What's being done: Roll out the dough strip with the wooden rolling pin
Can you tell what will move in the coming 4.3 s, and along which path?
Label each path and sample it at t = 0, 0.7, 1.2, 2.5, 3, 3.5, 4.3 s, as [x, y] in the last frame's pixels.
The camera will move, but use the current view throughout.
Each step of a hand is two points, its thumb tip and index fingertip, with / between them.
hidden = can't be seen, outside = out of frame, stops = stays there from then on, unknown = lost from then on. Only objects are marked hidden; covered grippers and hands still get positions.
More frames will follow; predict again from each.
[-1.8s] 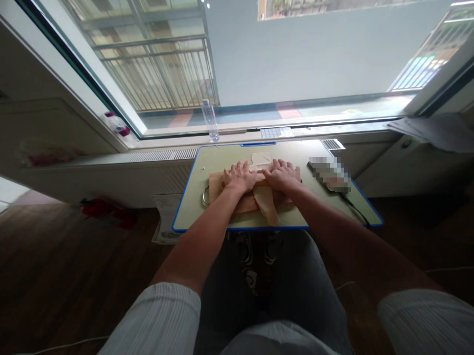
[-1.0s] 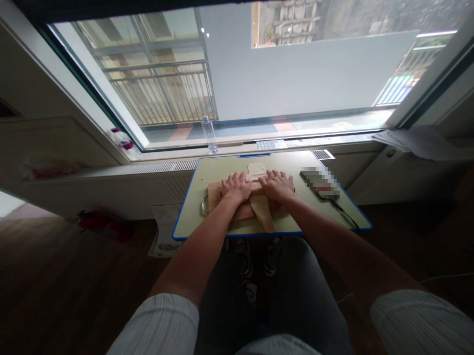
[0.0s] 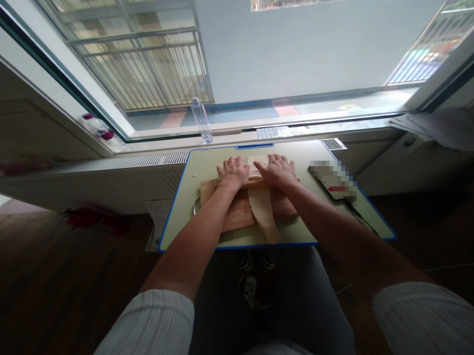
wooden rolling pin: [256, 182] [258, 196] [255, 184] [258, 199] [257, 190] [255, 180] [257, 192]
left hand: [247, 163]/[241, 158] [247, 188]/[243, 178] [247, 166]/[241, 159] [249, 196]/[241, 184] [247, 177]/[239, 169] [245, 162]/[238, 156] [246, 181]/[242, 174]
right hand: [256, 161]/[268, 157] [263, 185]/[273, 175] [258, 164]/[269, 157] [266, 192]/[278, 181] [262, 176]/[270, 170] [257, 161]/[266, 157] [264, 180]/[273, 172]

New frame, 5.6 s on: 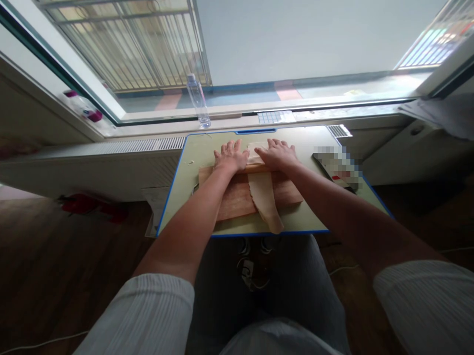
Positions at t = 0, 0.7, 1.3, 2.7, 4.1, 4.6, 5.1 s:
wooden rolling pin: [256, 169] [258, 182] [256, 179] [258, 180] [256, 172] [258, 182] [262, 193]
left hand: [248, 148]/[240, 140] [249, 173]/[242, 160] [246, 163]/[243, 151] [244, 166]/[234, 153] [241, 146]/[237, 139] [243, 167]/[239, 158] [246, 191]/[246, 179]
right hand: [257, 148]/[268, 141] [263, 170]/[272, 157] [267, 159]/[273, 151] [275, 164]/[279, 156] [269, 146]/[273, 141] [274, 166]/[278, 154] [276, 197]/[274, 188]

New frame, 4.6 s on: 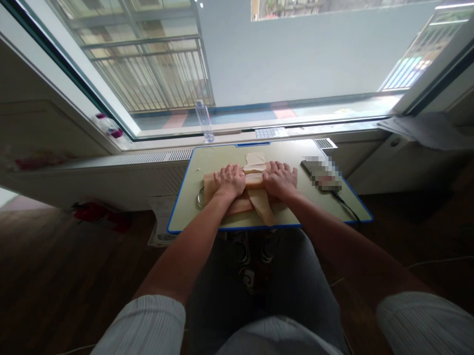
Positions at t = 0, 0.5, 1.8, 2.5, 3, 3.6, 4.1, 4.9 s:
wooden rolling pin: [255, 185] [258, 194] [280, 159] [290, 153] [277, 162] [264, 172] [252, 180] [250, 178]
pale dough strip: [257, 192] [257, 192] [254, 163] [255, 145] [248, 175] stops
left hand: [242, 173]/[239, 166] [244, 191]/[244, 183] [254, 152]/[251, 153] [255, 128]/[254, 124] [245, 196]/[251, 192] [243, 184]/[247, 182] [229, 171]/[228, 171] [236, 166]/[233, 159]
right hand: [267, 171]/[271, 162] [269, 197]/[268, 190] [293, 177]/[295, 173] [297, 175]/[299, 173] [290, 181]/[293, 178] [279, 187]/[281, 183] [270, 185]/[268, 181] [259, 164]/[263, 156]

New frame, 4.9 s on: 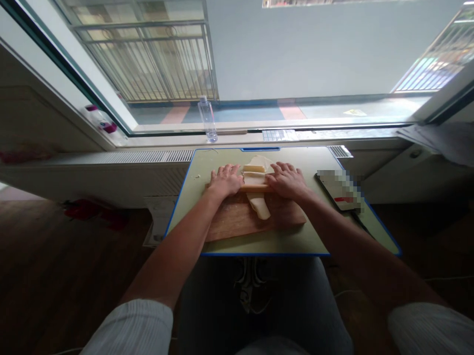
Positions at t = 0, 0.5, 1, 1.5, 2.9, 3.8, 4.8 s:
wooden rolling pin: [256, 188] [256, 191] [257, 202] [255, 194] [255, 196] stops
left hand: [242, 174]/[239, 165] [243, 179]/[239, 168] [241, 189]/[239, 177] [244, 178]/[239, 168] [242, 183]/[238, 172] stops
right hand: [268, 174]/[272, 164] [268, 178]/[273, 166] [272, 188]/[276, 175] [266, 178]/[274, 165] [269, 184]/[278, 170] [269, 181]/[275, 170] [268, 181]/[280, 168]

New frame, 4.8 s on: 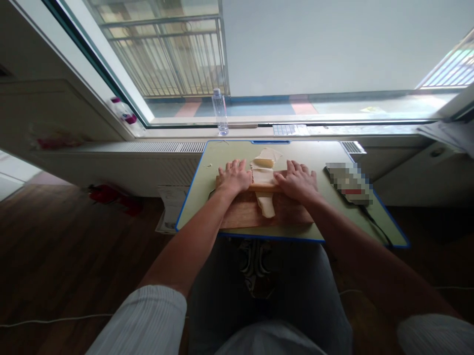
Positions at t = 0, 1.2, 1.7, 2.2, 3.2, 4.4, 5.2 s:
wooden rolling pin: [264, 188] [264, 181] [264, 189] [264, 190] [264, 192] [263, 196] [265, 199]
left hand: [250, 170]/[246, 161] [249, 156]/[245, 152] [248, 175]/[245, 167] [249, 175]/[245, 168] [250, 177]/[244, 177] [255, 177]/[251, 168] [251, 180]/[249, 171]
right hand: [277, 172]/[289, 160] [276, 160]/[286, 151] [281, 180]/[289, 168] [280, 179]/[286, 167] [278, 182]/[284, 176] [272, 182]/[278, 171] [278, 183]/[286, 173]

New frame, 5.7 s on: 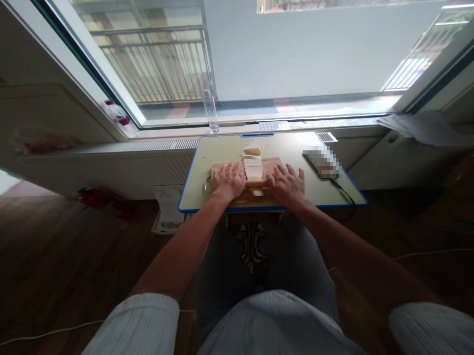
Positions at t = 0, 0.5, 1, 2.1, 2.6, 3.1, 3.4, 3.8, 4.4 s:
wooden rolling pin: [256, 183] [257, 187] [254, 180] [255, 184] [255, 178] [255, 175] [256, 187] [258, 191] [259, 194]
left hand: [241, 174]/[240, 163] [241, 179]/[239, 169] [243, 163]/[239, 156] [241, 172]/[237, 163] [242, 161]/[238, 155] [243, 155]/[237, 149] [243, 175]/[240, 166] [245, 188]/[241, 174] [245, 194]/[243, 185]
right hand: [269, 175]/[273, 169] [270, 181]/[277, 170] [265, 166]/[270, 160] [266, 176]/[274, 166] [262, 164]/[270, 158] [262, 160]/[271, 152] [268, 181]/[275, 169] [269, 202]/[278, 181] [270, 209]/[281, 185]

